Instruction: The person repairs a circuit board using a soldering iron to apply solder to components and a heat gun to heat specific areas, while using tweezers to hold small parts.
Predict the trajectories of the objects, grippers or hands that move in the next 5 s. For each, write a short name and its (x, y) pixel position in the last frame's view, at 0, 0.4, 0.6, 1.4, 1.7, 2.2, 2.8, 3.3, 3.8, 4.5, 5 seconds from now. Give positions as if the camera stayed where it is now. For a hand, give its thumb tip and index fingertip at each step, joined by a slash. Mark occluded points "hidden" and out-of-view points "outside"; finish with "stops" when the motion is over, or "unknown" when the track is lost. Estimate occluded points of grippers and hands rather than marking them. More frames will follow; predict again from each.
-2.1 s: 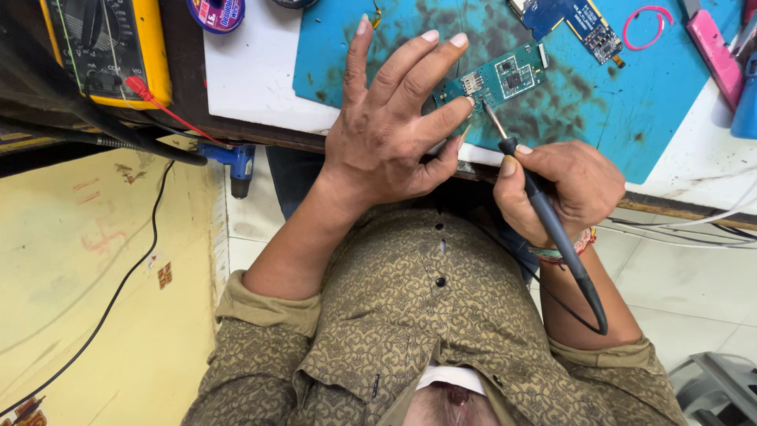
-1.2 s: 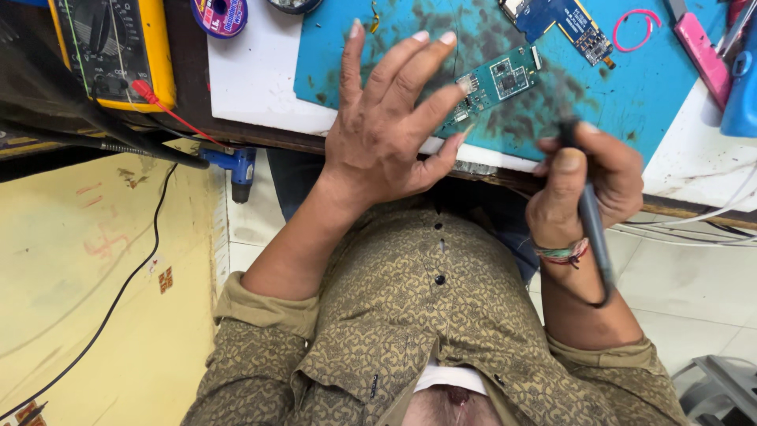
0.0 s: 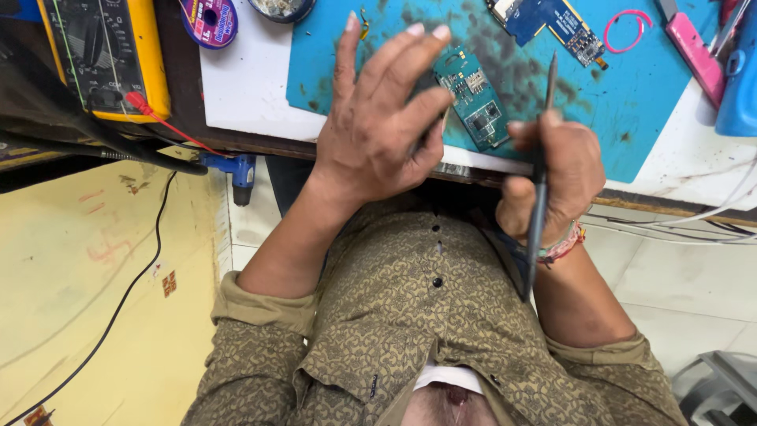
black soldering iron: (541, 183) (573, 183) (564, 186) stops
left hand: (431, 119)/(437, 104) (432, 129)/(449, 112) stops
right hand: (512, 164)/(546, 114) (530, 139)/(549, 129) (513, 136)/(530, 139) (505, 142)/(522, 138) (504, 139)/(521, 138) (507, 140)/(523, 139) (504, 140)/(523, 142) (505, 142)/(526, 142) (506, 142)/(524, 141) (504, 143)/(524, 140) (513, 138)/(531, 137)

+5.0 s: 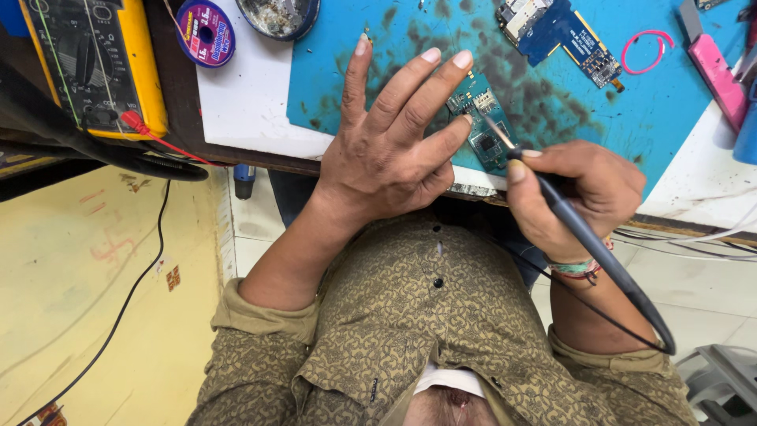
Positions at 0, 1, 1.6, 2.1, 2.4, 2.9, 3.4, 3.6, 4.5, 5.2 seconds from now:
black soldering iron: (564, 211) (560, 208) (539, 236) (535, 232) (535, 232) (536, 230) (534, 230) (534, 229) (533, 228) (569, 224)
green circuit board: (483, 117) (473, 140) (474, 132) stops
left hand: (434, 143)/(453, 129) (450, 138)/(441, 86) (442, 148)/(450, 107) (441, 146)/(449, 105) (441, 146)/(450, 105) (441, 146)/(449, 105) (441, 147)/(449, 103) (440, 146)/(448, 103) (442, 146)/(450, 101) (450, 145)/(450, 104)
right hand: (516, 158)/(535, 157) (528, 147)/(556, 141) (488, 176)/(507, 177) (489, 175)/(507, 175) (490, 175)/(507, 174) (488, 174)/(506, 171) (487, 174)/(506, 172) (486, 173)/(505, 171) (486, 171)/(507, 171) (547, 175)/(563, 152)

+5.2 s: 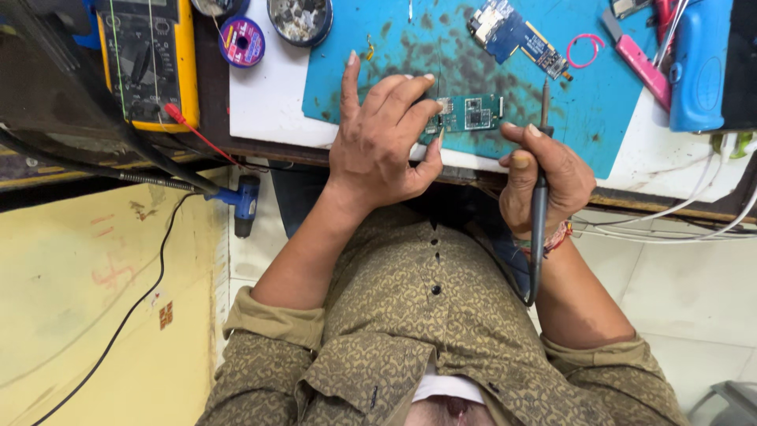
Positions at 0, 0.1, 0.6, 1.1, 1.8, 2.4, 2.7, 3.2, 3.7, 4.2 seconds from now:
black soldering iron: (541, 189) (530, 184) (500, 179) (496, 172) (550, 264) (479, 168) (503, 175) (526, 205) (515, 201) (516, 200)
green circuit board: (455, 114) (457, 114) (466, 95) (467, 92) (472, 89) (468, 103) (471, 91) (469, 106) stops
left hand: (438, 140)/(436, 105) (440, 141)/(439, 104) (437, 129)/(426, 110) (435, 130)/(432, 112) (314, 250)/(390, 168) (425, 143)/(431, 114) (433, 143)/(447, 106) (448, 159)/(456, 126) stops
right hand: (517, 151)/(527, 130) (499, 133)/(518, 110) (470, 153)/(495, 122) (462, 140)/(494, 111) (499, 267)/(536, 203) (447, 145)/(494, 97) (465, 152)/(505, 115) (495, 161)/(508, 151) (483, 163)/(495, 156) (482, 161)/(495, 155)

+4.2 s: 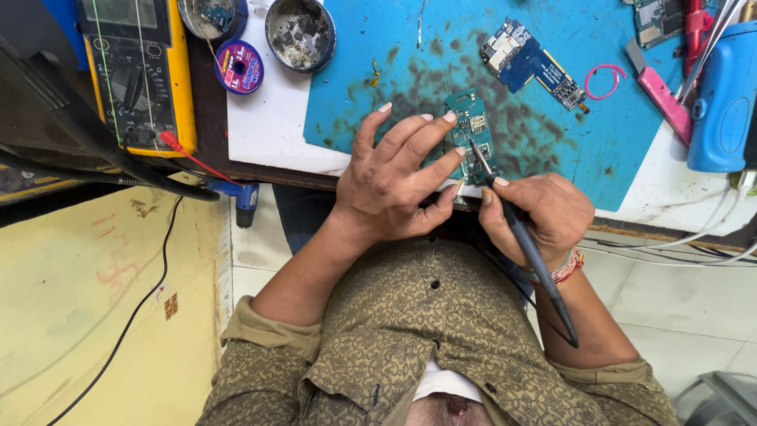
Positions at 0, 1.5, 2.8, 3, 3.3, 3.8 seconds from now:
black soldering iron: (520, 232) (520, 232) (528, 240) (538, 246) (611, 245) (568, 223)
green circuit board: (471, 136) (471, 135) (473, 146) (474, 147) stops
right hand: (487, 189)/(501, 185) (486, 188)/(499, 185) (495, 198)/(510, 178) (505, 216)/(513, 184) (563, 263)/(635, 197) (526, 186)/(566, 159)

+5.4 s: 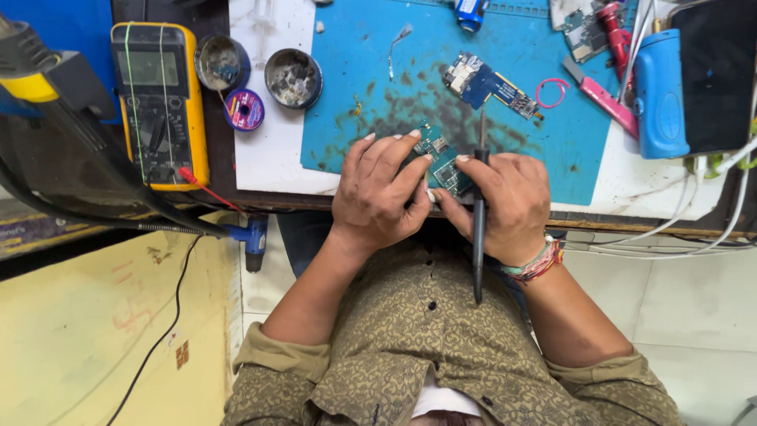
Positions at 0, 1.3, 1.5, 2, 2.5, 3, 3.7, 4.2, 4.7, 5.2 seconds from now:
black soldering iron: (480, 207) (517, 224) (519, 223) (517, 222) (556, 225) (589, 245) (477, 199) (519, 214) (522, 221) (520, 221)
green circuit board: (440, 160) (439, 155) (440, 154) (440, 155) (447, 173) (444, 160) (436, 159) (433, 152) stops
left hand: (423, 181)/(426, 157) (423, 180)/(428, 156) (423, 179)/(428, 155) (422, 179)/(427, 156) (421, 188)/(446, 133) (437, 177)/(430, 132) (437, 206)/(418, 182) (450, 198)/(423, 150) (446, 189)/(425, 155) (447, 189)/(425, 157)
right hand: (440, 192)/(463, 160) (462, 184)/(473, 179) (463, 183)/(474, 178) (466, 182)/(476, 176) (504, 227)/(537, 153) (597, 279)/(580, 174) (454, 170)/(463, 132) (483, 176)/(495, 167) (475, 184)/(489, 182) (472, 184)/(486, 182)

